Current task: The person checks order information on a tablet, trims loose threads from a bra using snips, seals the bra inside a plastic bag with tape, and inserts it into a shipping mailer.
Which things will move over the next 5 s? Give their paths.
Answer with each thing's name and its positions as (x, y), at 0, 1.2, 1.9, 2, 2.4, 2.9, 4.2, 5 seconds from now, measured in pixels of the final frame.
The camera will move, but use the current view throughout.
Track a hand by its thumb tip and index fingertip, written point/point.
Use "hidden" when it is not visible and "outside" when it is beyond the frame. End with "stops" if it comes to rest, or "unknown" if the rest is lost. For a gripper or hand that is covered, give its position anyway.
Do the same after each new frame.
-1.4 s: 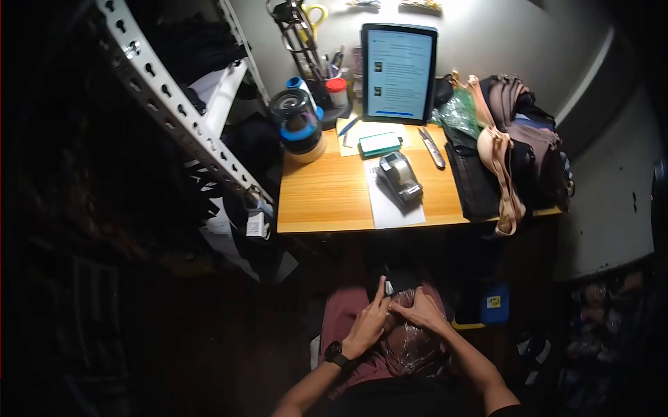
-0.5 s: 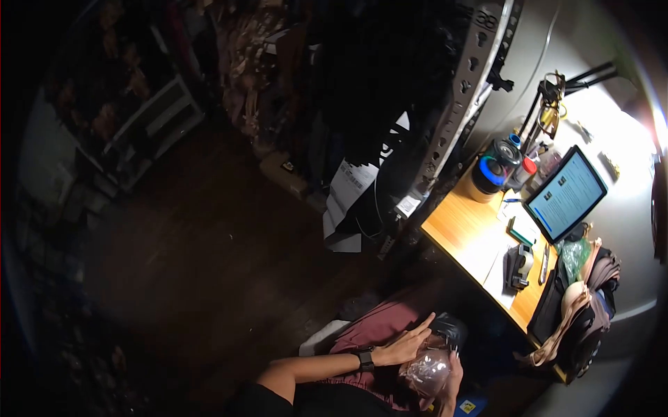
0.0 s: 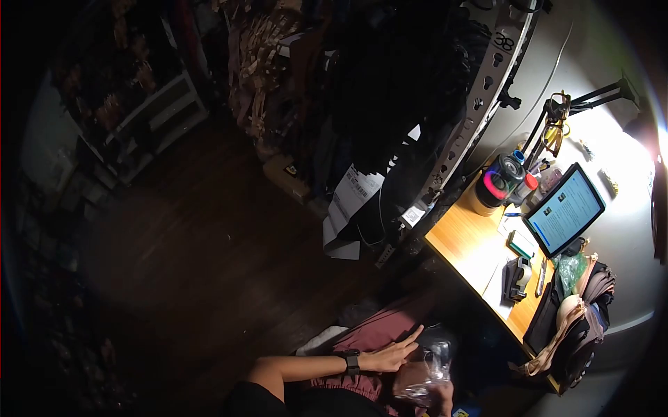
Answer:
brown bra in clear plastic bag: (420, 383) hidden hidden hidden hidden hidden (380, 344) (380, 344)
black plastic shipping mailer: (438, 340) (430, 320) stops
smartphone with charging cable: hidden hidden hidden hidden hidden (301, 200) (334, 208) (341, 213)
left hand: (402, 361)/(411, 352) (316, 209)/(314, 206) (313, 177)/(306, 183) (312, 179)/(306, 182) (312, 179)/(303, 178) (305, 211)/(304, 208) (338, 224)/(326, 211) (319, 223)/(331, 217)
right hand: (428, 383)/(426, 374) (449, 111)/(486, 88) (466, 127)/(500, 106) (466, 128)/(501, 107) (482, 131)/(515, 112) (457, 122)/(483, 99) (443, 110)/(455, 83) (370, 230)/(386, 202)

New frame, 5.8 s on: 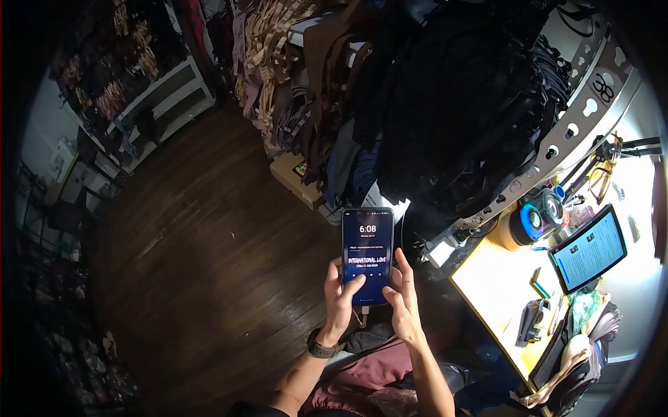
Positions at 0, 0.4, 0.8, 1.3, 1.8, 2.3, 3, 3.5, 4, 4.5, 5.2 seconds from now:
smartphone with charging cable: (367, 256) (368, 255) (367, 254) (365, 254) (366, 255) (365, 254) (355, 247) (329, 238) (368, 257) (371, 259) (384, 264)
left hand: (363, 276)/(354, 259) (348, 274)/(353, 258) (347, 273)/(351, 258) (345, 269)/(351, 258) (344, 271)/(351, 258) (344, 270)/(351, 258) (360, 276)/(343, 249) (331, 262)/(319, 242) (333, 271)/(353, 259) (336, 268)/(356, 260) (348, 269)/(370, 262)
right hand: (387, 292)/(401, 249) (387, 291)/(400, 250) (385, 289)/(397, 249) (384, 291)/(395, 249) (383, 292)/(395, 250) (382, 293)/(394, 249) (446, 274)/(469, 227) (571, 166)/(599, 146) (403, 288)/(424, 254) (530, 358)/(521, 329) outside/(471, 393)

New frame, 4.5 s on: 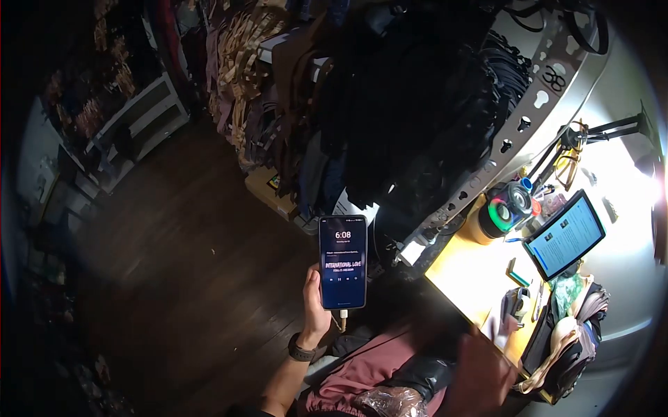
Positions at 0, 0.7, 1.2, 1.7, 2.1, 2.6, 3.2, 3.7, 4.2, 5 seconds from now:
smartphone with charging cable: (343, 262) (356, 266) (349, 264) (353, 276) (358, 280) (369, 279) (367, 277) (368, 274) (315, 243) (288, 212)
left hand: (311, 272)/(329, 264) (322, 272)/(342, 264) (317, 273)/(334, 267) (322, 282)/(338, 278) (326, 288)/(346, 281) (333, 287)/(350, 277) (333, 284)/(349, 278) (335, 281)/(351, 275) (296, 253)/(306, 246) (278, 216)/(285, 214)
right hand: (510, 342)/(496, 315) (475, 405)/(451, 378) (501, 408)/(480, 403) outside (387, 369)/(397, 377) (392, 303)/(397, 283) (384, 301)/(392, 280) (383, 301)/(391, 278) (514, 166)/(547, 145) (532, 194)/(556, 160)

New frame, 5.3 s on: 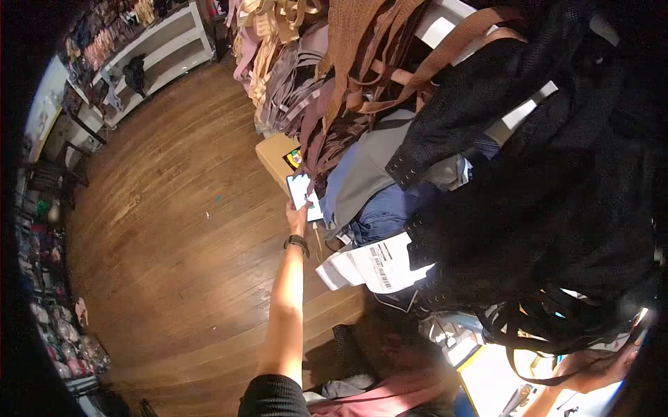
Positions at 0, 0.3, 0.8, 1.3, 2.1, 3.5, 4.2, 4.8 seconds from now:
smartphone with charging cable: (304, 196) (304, 197) (304, 196) (304, 175) hidden hidden hidden hidden
left hand: (310, 202)/(298, 198) (311, 206)/(299, 200) (311, 204)/(300, 200) (309, 185)/(288, 185) (313, 280)/(300, 270) outside outside outside

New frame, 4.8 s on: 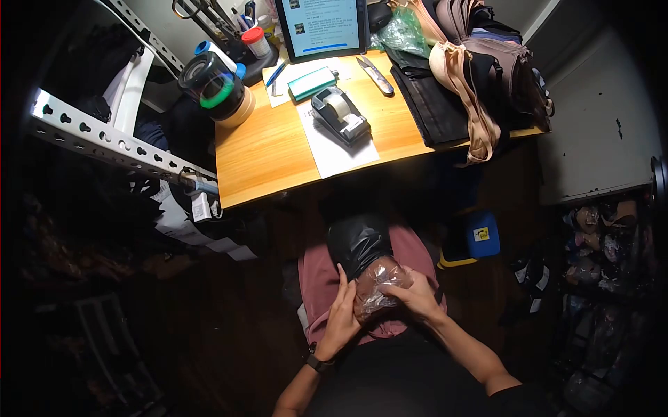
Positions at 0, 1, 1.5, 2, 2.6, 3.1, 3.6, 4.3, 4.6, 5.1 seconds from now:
brown bra in clear plastic bag: (380, 289) (358, 276) (345, 259) hidden hidden hidden hidden hidden hidden hidden
black plastic shipping mailer: (360, 245) (372, 282) (311, 270) (343, 258) (358, 255) stops
left hand: (357, 305)/(356, 276) (329, 314)/(325, 267) (329, 270)/(330, 255) (326, 271)/(328, 262) (333, 266)/(333, 246) (335, 271)/(332, 262) (330, 274)/(339, 277) (322, 283)/(329, 279) (330, 286)/(336, 275) (333, 291)/(334, 285)
right hand: (381, 289)/(384, 269) (413, 256)/(412, 251) (366, 260)/(370, 246) (401, 239)/(395, 224) (404, 259)/(405, 249) (355, 281)/(345, 271) (342, 286)/(340, 276) (412, 257)/(407, 247) (405, 262)/(395, 257) (400, 267)/(398, 264)

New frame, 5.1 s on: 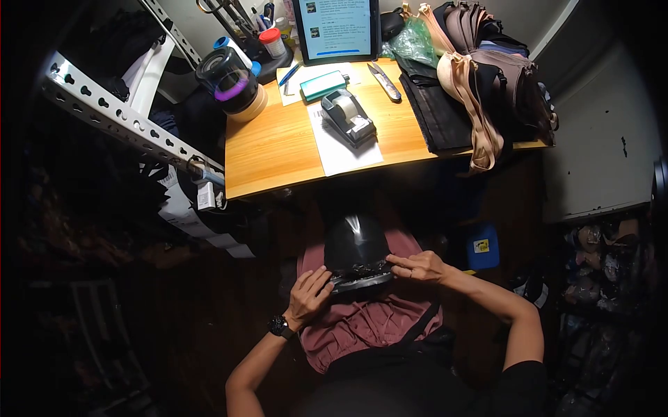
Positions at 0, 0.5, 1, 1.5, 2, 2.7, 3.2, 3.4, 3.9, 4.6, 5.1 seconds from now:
black plastic shipping mailer: (357, 251) (357, 246) (368, 252) (359, 281) (359, 275) (353, 284) stops
black tape dispenser: (348, 119) (348, 119) (348, 119) (348, 119) (348, 119) (363, 106) (371, 103) stops
white shipping label: (345, 147) (345, 147) (345, 147) (345, 147) (345, 147) (347, 144) (346, 170) (346, 170) (346, 170) (307, 217) (350, 294)
left hand: (329, 290)/(331, 285) (329, 261)/(322, 262) (338, 268)/(328, 281) (323, 244)/(321, 250) (332, 245)/(327, 248) (339, 164)/(334, 153) (326, 215)/(324, 208) (321, 211)/(325, 210) (321, 207)/(324, 207) (271, 213)/(283, 203) (265, 284)/(292, 291)
right hand: (398, 271)/(396, 268) (386, 246)/(397, 250) (438, 239)/(449, 233) (426, 216)/(424, 222) (343, 317)/(318, 304) (360, 119)/(372, 79) (352, 164)/(343, 157) (352, 164)/(343, 156) (352, 169)/(344, 158) (336, 200)/(324, 192) (335, 257)/(315, 247)

